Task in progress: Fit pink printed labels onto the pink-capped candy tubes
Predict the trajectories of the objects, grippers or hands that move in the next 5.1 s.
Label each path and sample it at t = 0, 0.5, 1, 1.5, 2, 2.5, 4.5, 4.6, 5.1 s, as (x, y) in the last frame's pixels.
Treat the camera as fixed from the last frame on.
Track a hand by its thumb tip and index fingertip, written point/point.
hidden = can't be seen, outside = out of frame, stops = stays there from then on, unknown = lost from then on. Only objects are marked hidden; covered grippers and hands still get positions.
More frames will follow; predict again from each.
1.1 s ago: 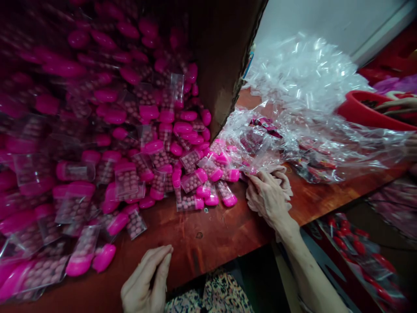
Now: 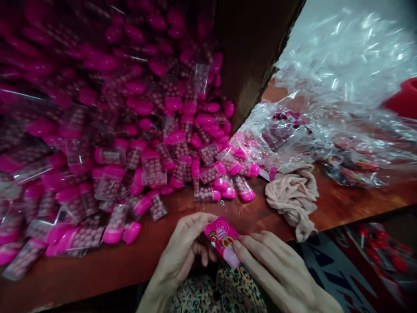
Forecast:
stack of pink printed labels: (223, 240) (213, 226) (208, 228) (191, 227) (193, 229) (187, 225) (173, 230) (179, 228) (176, 233)
left hand: (206, 213)/(219, 221) (200, 218)/(196, 213) (191, 206)/(190, 229) (184, 204)/(190, 228) (185, 197)/(188, 221) (188, 202)/(190, 225) unknown

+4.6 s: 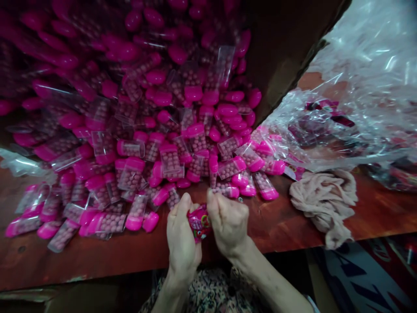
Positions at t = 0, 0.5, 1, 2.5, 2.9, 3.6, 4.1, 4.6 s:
stack of pink printed labels: (199, 223) (196, 226) (182, 236) (240, 221) (244, 233) (244, 230) (249, 223) (246, 218)
left hand: (195, 194)/(193, 216) (178, 194)/(177, 219) (184, 197)/(187, 224) (234, 216)/(230, 221) (245, 225)/(244, 227) (240, 214)/(238, 225) (240, 210)/(241, 207) (243, 208)/(245, 207)
right hand: (202, 200)/(207, 223) (254, 221)/(216, 190) (194, 237)/(195, 256) (266, 219)/(257, 216) (254, 214)/(255, 226) (255, 212)/(253, 222) (254, 216)/(259, 215) (264, 214)/(260, 213)

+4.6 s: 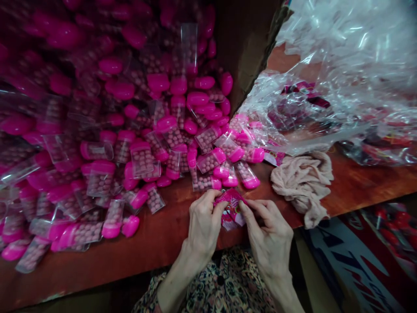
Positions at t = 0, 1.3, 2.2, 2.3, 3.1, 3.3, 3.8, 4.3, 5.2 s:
stack of pink printed labels: (230, 209) (253, 212) (236, 208) stops
pink printed label sleeve: hidden (232, 204) (195, 228) (192, 223) (116, 261) (76, 272) (79, 254) (118, 231) (146, 211)
pink-capped candy tube: (113, 217) (113, 217) (113, 217) (113, 217) (113, 217) (111, 218) (140, 209) (166, 232) (179, 226)
left hand: (224, 200)/(226, 199) (234, 207)/(230, 195) (185, 206)/(186, 226) (181, 208)/(183, 220) (106, 259)/(105, 258) (64, 268)/(62, 269) (64, 253)/(70, 250) (109, 231)/(105, 232) (152, 213)/(145, 204)
right hand: (243, 204)/(241, 203) (259, 207)/(261, 204) (201, 218)/(195, 223) (201, 215)/(194, 210) (132, 246)/(130, 238) (109, 231)/(95, 217) (131, 222)/(123, 212) (159, 231)/(151, 230) (173, 223)/(166, 221)

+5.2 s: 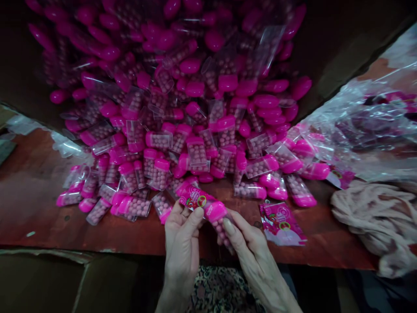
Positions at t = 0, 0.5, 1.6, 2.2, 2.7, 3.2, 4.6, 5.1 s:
pink printed label sleeve: (197, 201) (212, 201) (220, 205) (219, 207) (220, 209) (223, 211) hidden hidden
pink-capped candy tube: (222, 224) (224, 222) (224, 214) (221, 213) (222, 214) (224, 216) hidden hidden
left hand: (203, 204)/(194, 194) (221, 210)/(209, 194) (229, 217)/(231, 212) (224, 215)/(227, 216) (226, 221)/(232, 216) (231, 226)/(236, 223) unknown
right hand: (222, 219)/(211, 215) (231, 223)/(224, 200) unknown

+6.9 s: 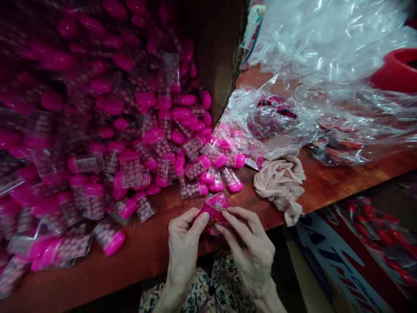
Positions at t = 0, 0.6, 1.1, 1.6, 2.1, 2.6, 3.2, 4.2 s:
pink printed label sleeve: hidden (194, 229) (189, 226) (186, 221) (168, 221) (55, 299) (83, 266) (121, 237)
pink-capped candy tube: (109, 237) (109, 237) (109, 237) (109, 237) (109, 237) (104, 238) (154, 244) (165, 230)
left hand: (210, 212)/(215, 214) (194, 214)/(194, 222) (189, 216)/(185, 223) (188, 216)/(185, 213) (164, 214)/(163, 214) (50, 289)/(50, 285) (76, 259)/(76, 259) (113, 234)/(116, 235)
right hand: (224, 225)/(221, 212) (206, 226)/(202, 237) (196, 227)/(199, 227) (235, 213)/(235, 202) (276, 188)/(273, 189) (119, 254)/(102, 247) (160, 266)/(143, 258) (158, 235)/(170, 206)

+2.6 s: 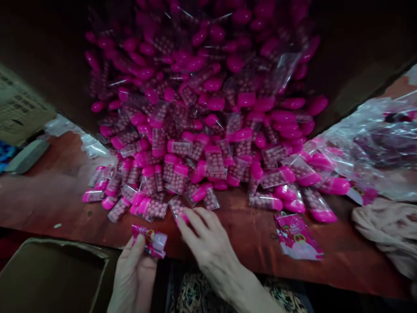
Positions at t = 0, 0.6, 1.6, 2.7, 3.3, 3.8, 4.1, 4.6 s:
pink printed label sleeve: (149, 241) (170, 226) (200, 217) (220, 215) (228, 209) (228, 212) (233, 216) (226, 205)
pink-capped candy tube: (179, 210) (214, 235) (234, 227) (242, 237) (243, 240) (246, 237) (247, 242) (242, 237)
left hand: (147, 232)/(146, 229) (167, 219)/(164, 218) (196, 211)/(193, 213) (222, 216)/(218, 208) (235, 221)/(226, 206) (243, 226)/(238, 213) (247, 235)/(245, 226) (236, 219)/(238, 221)
right hand: (193, 230)/(182, 218) (223, 260)/(207, 243) (232, 230)/(243, 207) (242, 244)/(246, 227) (241, 243)/(243, 230) (245, 244)/(247, 229) (244, 244)/(250, 226) (241, 249)/(245, 231)

